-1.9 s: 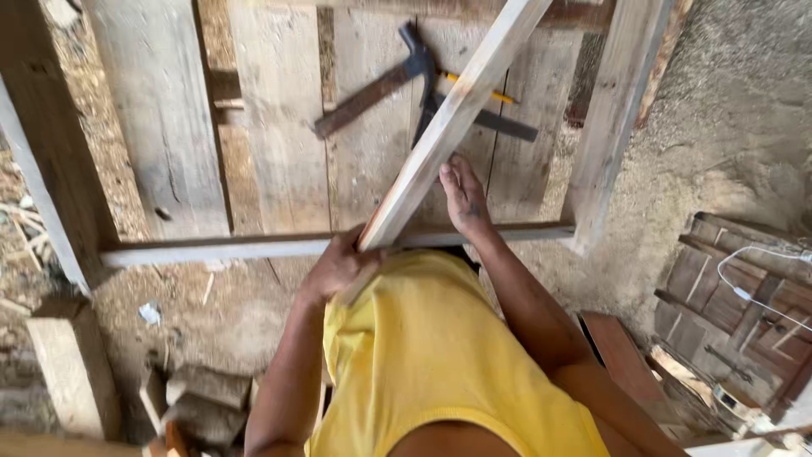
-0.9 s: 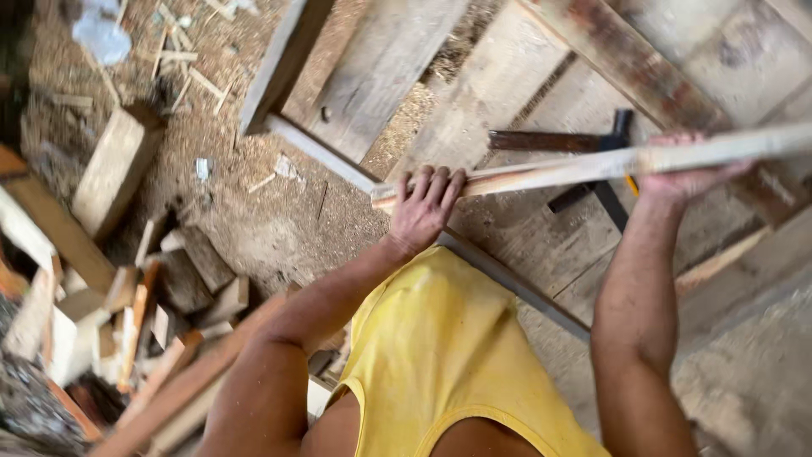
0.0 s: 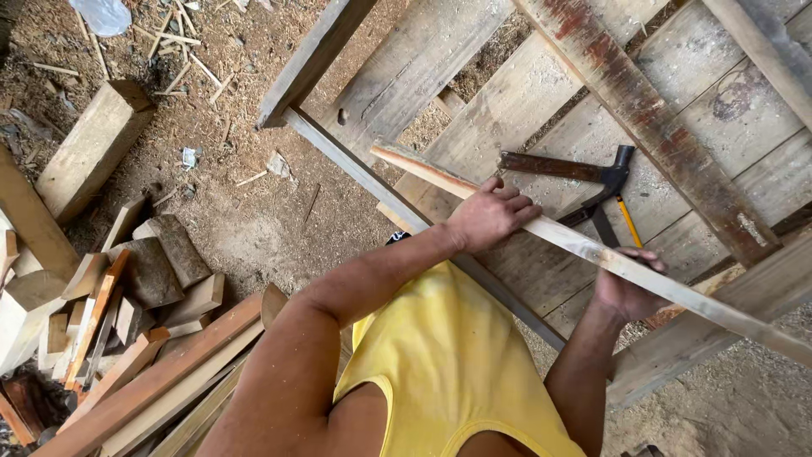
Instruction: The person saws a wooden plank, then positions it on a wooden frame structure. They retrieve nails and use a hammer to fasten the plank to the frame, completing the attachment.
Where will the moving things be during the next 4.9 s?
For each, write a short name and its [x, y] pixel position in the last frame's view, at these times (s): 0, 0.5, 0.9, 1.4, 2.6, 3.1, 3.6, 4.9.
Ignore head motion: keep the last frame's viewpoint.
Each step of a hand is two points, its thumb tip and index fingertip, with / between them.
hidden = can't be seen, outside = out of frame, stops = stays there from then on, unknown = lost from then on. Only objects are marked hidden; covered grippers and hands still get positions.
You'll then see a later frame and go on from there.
long thin wooden slat with an orange streak: [596, 254] [544, 277] [553, 285] [548, 280] [525, 199] [516, 217] [481, 240] [491, 242]
claw hammer with a wooden handle: [574, 170] [569, 174] [573, 167] [520, 193] [519, 186] [519, 186] [514, 183] [506, 182]
dark metal try square: [596, 218] [596, 218] [596, 218] [596, 218] [596, 218] [596, 218] [596, 218] [588, 263]
yellow pencil: [629, 222] [629, 222] [629, 222] [629, 222] [629, 222] [629, 222] [629, 222] [593, 248]
left hand: [514, 224]/[535, 206] [521, 184]/[520, 166] [522, 161]/[540, 148] [489, 183]/[518, 164] [443, 141]/[450, 148] [439, 152]/[445, 160] [567, 210]/[579, 197] [569, 244]/[587, 235]
right hand: [685, 281]/[662, 276] [601, 294]/[589, 292] [602, 293]/[585, 289] [599, 286]/[584, 287] [672, 264]/[663, 265] [652, 287]/[641, 288] [610, 315]/[603, 315] [629, 319]/[620, 315]

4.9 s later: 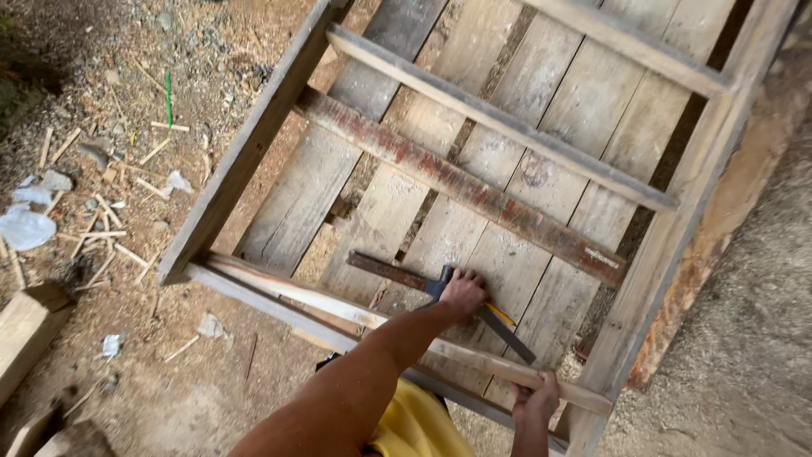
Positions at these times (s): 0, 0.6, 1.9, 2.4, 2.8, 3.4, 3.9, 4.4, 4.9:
long thin wooden slat with an orange streak: [406, 334] [411, 331] [425, 256] [425, 254] [424, 257] [419, 245] [420, 241] [427, 240] [434, 238]
claw hammer with a wooden handle: [406, 277] [404, 280] [404, 280] [404, 280] [404, 280] [404, 280] [407, 287] [286, 216] [295, 213]
dark metal try square: [497, 328] [472, 306] stops
yellow pencil: [499, 312] [474, 287] stops
left hand: [469, 313]/[481, 301] [374, 336]/[377, 315] [403, 247]/[412, 242] [408, 245]/[414, 237] [268, 202]/[277, 206] [266, 184]/[269, 193] [386, 286]/[384, 267] [290, 215]/[304, 225] [294, 206]/[312, 211]
right hand: [545, 367]/[539, 366] [564, 362]/[557, 366] [567, 303]/[564, 305] [512, 270]/[500, 275] [509, 269]/[495, 272] [518, 266]/[502, 268] [517, 264]/[500, 262] stops

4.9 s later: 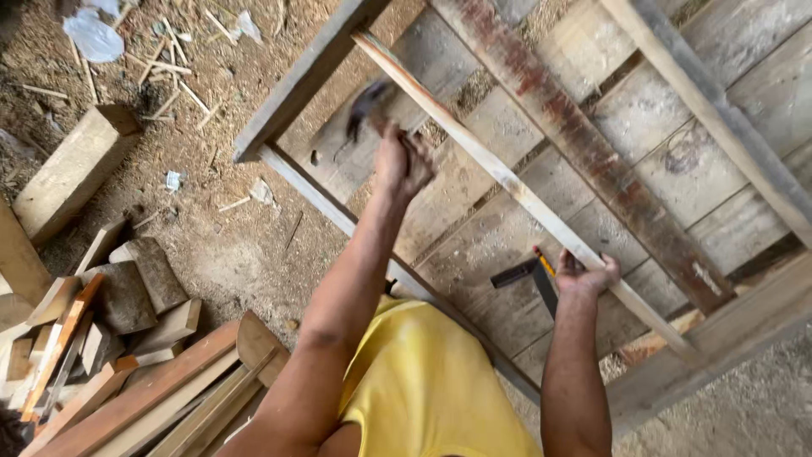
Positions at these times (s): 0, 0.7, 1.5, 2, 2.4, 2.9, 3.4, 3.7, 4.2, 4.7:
long thin wooden slat with an orange streak: [520, 190] [522, 199] [564, 197] [587, 231] [594, 240] [594, 240] [592, 231] [586, 229] [579, 222] [580, 233]
claw hammer with a wooden handle: [384, 127] [391, 136] [578, 275] [617, 336] [628, 336] [642, 326] [641, 317] [641, 317] [627, 311] [428, 227]
left hand: [387, 121]/[406, 133] [408, 130]/[418, 142] [564, 305]/[576, 282] [612, 323]/[635, 338] [624, 326]/[648, 340] [624, 338]/[666, 324] [616, 330]/[660, 315] [619, 328]/[656, 311] [608, 336]/[633, 311] [432, 251]/[434, 230]
right hand: [611, 251]/[591, 240] [612, 263]/[591, 254] [606, 263]/[592, 257] [598, 265]/[591, 258] [603, 265]/[597, 257] [602, 270]/[597, 263] [605, 269]/[601, 261] [602, 268]/[598, 260] [594, 258]/[590, 251] [603, 272]/[583, 278]

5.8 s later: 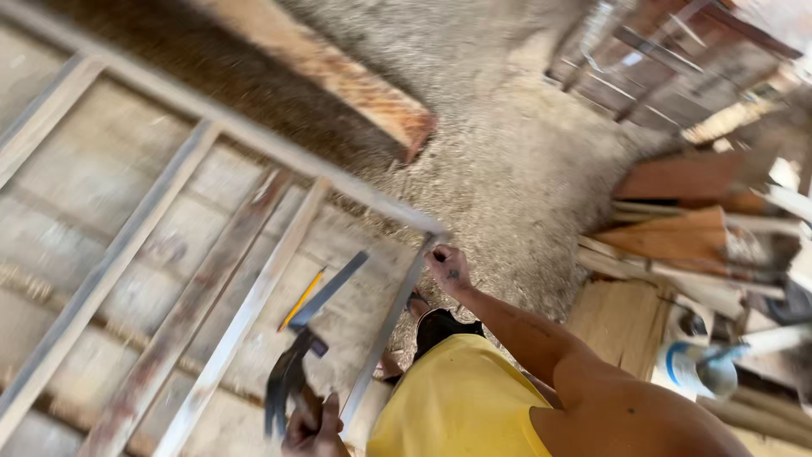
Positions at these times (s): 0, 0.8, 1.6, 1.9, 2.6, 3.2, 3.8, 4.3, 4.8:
claw hammer with a wooden handle: [299, 387] [458, 286] [544, 190] [592, 122] [690, 67] [728, 57] [717, 69] [717, 73] [710, 78]
pale wooden plank: hidden hidden [771, 200] [771, 200] outside outside outside outside outside
left hand: [330, 396]/[326, 415] [481, 283]/[474, 284] [556, 204]/[543, 205] [598, 141]/[587, 138] [692, 82]/[683, 80] [728, 73]/[723, 70] [718, 84]/[710, 80] [716, 86]/[711, 84] [708, 91]/[706, 88]
right hand: [427, 255]/[434, 268] [551, 349]/[549, 359] [681, 260]/[672, 264] [690, 241]/[680, 244] outside outside outside outside outside

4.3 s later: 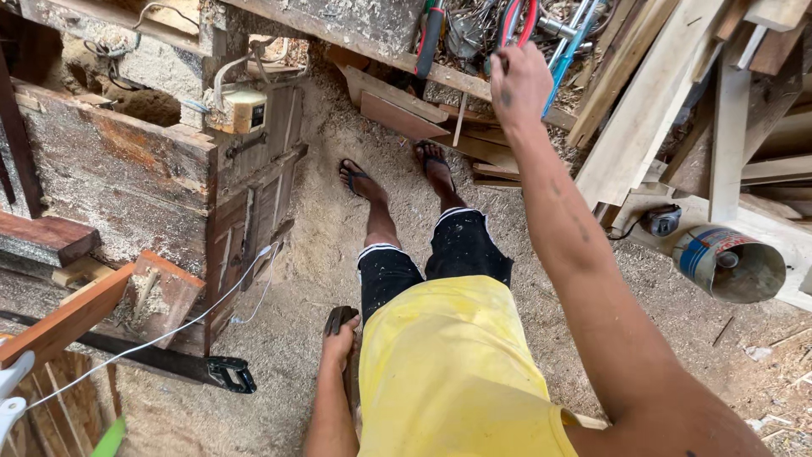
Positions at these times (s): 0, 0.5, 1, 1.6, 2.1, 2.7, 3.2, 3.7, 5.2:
red-handled pliers: [515, 23] [515, 23] [515, 23] [515, 23] [515, 23] [515, 23] [525, 10] [498, 11] [602, 37]
right hand: [494, 58]/[503, 61] [479, 54]/[487, 43] [486, 48]/[490, 50] [505, 4]/[499, 10] [528, 20]/[531, 30] [516, 25]/[520, 38] [506, 33]/[503, 42] [449, 26]/[452, 38] [507, 56]/[509, 45]

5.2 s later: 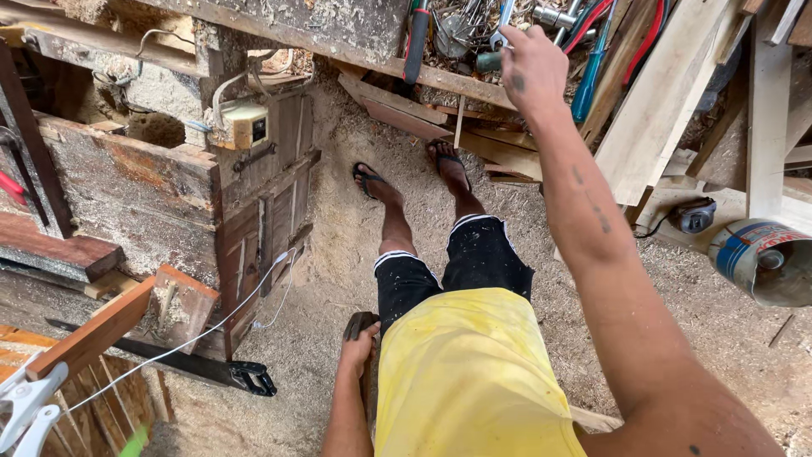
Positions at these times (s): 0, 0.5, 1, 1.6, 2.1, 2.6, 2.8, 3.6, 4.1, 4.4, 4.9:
claw hammer with a wooden handle: [364, 338] [365, 346] [363, 345] [361, 350] [364, 344] [363, 344] [363, 345] [368, 346] [375, 338] [398, 378] [477, 432]
small metal nails: hidden hidden hidden hidden [526, 42] [510, 44] [492, 42] [498, 37] [406, 216] [370, 340] [363, 412]
left hand: [378, 324]/[377, 331] [379, 335]/[374, 350] [374, 332]/[374, 343] [374, 336]/[372, 350] [378, 331]/[376, 344] [378, 330]/[374, 342] [378, 332]/[376, 340] [380, 331]/[381, 341] [391, 335]/[395, 341] [407, 373]/[406, 368] [475, 429]/[484, 424]
right hand: [501, 50]/[503, 37] [528, 43]/[549, 49] [498, 51]/[504, 44] [533, 48]/[540, 48] [558, 43]/[541, 38] [522, 20]/[511, 39] [496, 47]/[498, 40] [513, 34]/[526, 50] [411, 190]/[401, 194] [355, 330]/[339, 327] [347, 418]/[353, 418]

